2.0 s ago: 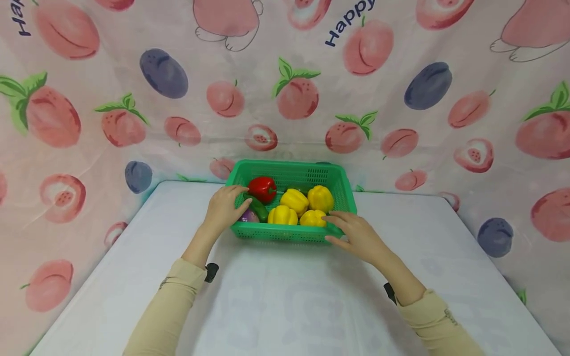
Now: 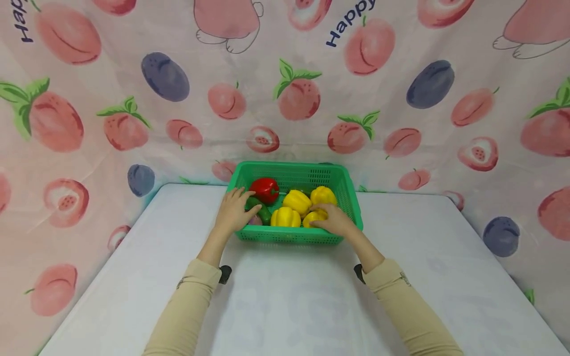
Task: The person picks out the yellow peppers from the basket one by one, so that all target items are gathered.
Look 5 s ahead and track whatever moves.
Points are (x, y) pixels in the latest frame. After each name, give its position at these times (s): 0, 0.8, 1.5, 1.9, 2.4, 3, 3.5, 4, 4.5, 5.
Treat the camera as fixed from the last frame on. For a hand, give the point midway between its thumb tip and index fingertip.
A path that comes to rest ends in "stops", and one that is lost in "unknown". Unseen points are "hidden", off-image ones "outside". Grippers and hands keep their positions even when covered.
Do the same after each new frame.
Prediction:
yellow bell pepper: (313, 222) (314, 220) (315, 213) (318, 205) (326, 195) (342, 197) (361, 201) (381, 205) (388, 209) (393, 211)
right hand: (311, 216) (314, 216) (318, 204) (320, 200) (332, 194) (350, 192) (371, 198) (390, 196) (400, 202) (402, 202)

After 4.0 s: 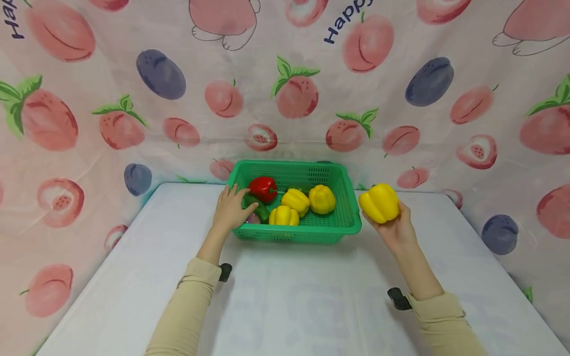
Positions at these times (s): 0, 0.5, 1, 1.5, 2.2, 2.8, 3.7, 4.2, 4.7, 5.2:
yellow bell pepper: (379, 204) (386, 208) (391, 210) (383, 206) (372, 201) (368, 199) (365, 201) (363, 201) (365, 203) (368, 203)
right hand: (389, 195) (399, 201) (401, 201) (390, 197) (373, 196) (368, 196) (367, 199) (366, 199) (365, 194) (368, 187)

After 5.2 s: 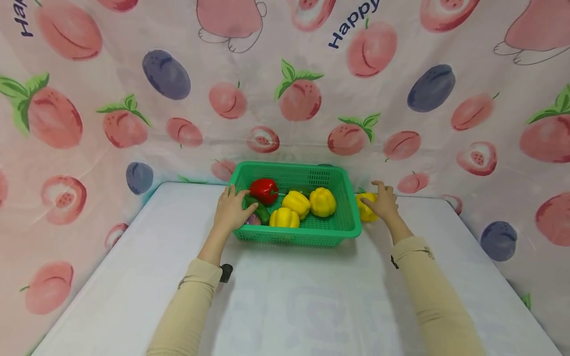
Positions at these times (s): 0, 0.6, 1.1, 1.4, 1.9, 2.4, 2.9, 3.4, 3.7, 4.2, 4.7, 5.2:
right hand: (369, 190) (368, 182) (352, 177) (341, 178) (327, 183) (317, 193) (315, 198) (318, 199) (319, 202) (321, 201) (323, 196) (327, 191)

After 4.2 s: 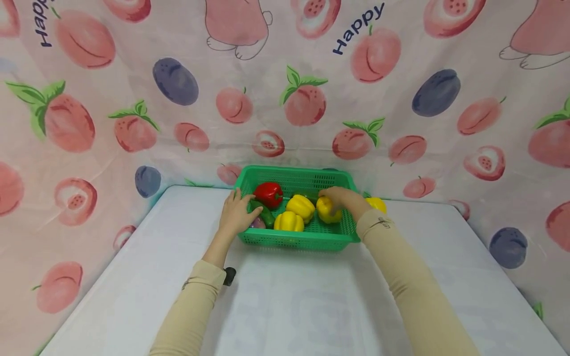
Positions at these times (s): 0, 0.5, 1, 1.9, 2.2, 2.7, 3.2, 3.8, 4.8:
yellow bell pepper: (329, 210) (329, 204) (330, 198) (340, 185) (345, 189) (358, 201) (369, 216) (386, 230) (407, 225)
right hand: (326, 204) (327, 199) (331, 194) (349, 181) (354, 185) (366, 201) (374, 212) (392, 227) (415, 220)

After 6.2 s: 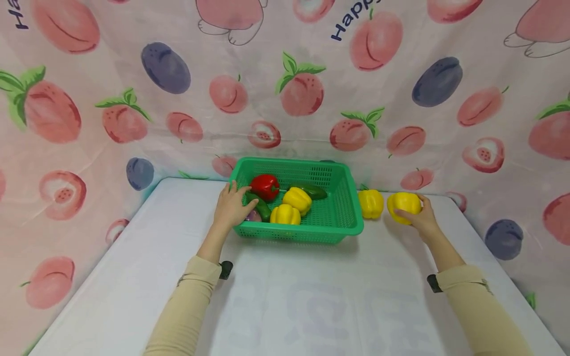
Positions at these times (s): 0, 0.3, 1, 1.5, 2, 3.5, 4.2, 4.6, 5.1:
yellow bell pepper: (404, 208) (404, 204) (397, 207) stops
right hand: (407, 200) (407, 199) (398, 202) (394, 202) (394, 202) (389, 187) (357, 170) (335, 167) (311, 173)

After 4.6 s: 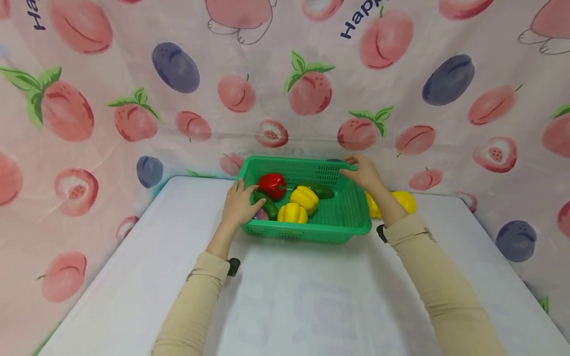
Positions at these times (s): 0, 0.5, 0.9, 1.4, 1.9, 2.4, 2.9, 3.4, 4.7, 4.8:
yellow bell pepper: (305, 200) (305, 200) (305, 200) (305, 200) (305, 200) (304, 200) (304, 201) (301, 198) (307, 178) (309, 174)
right hand: (343, 166) (318, 172) (305, 179) (294, 180) (294, 186) (294, 195) (296, 198) (293, 196) (302, 173) (303, 169)

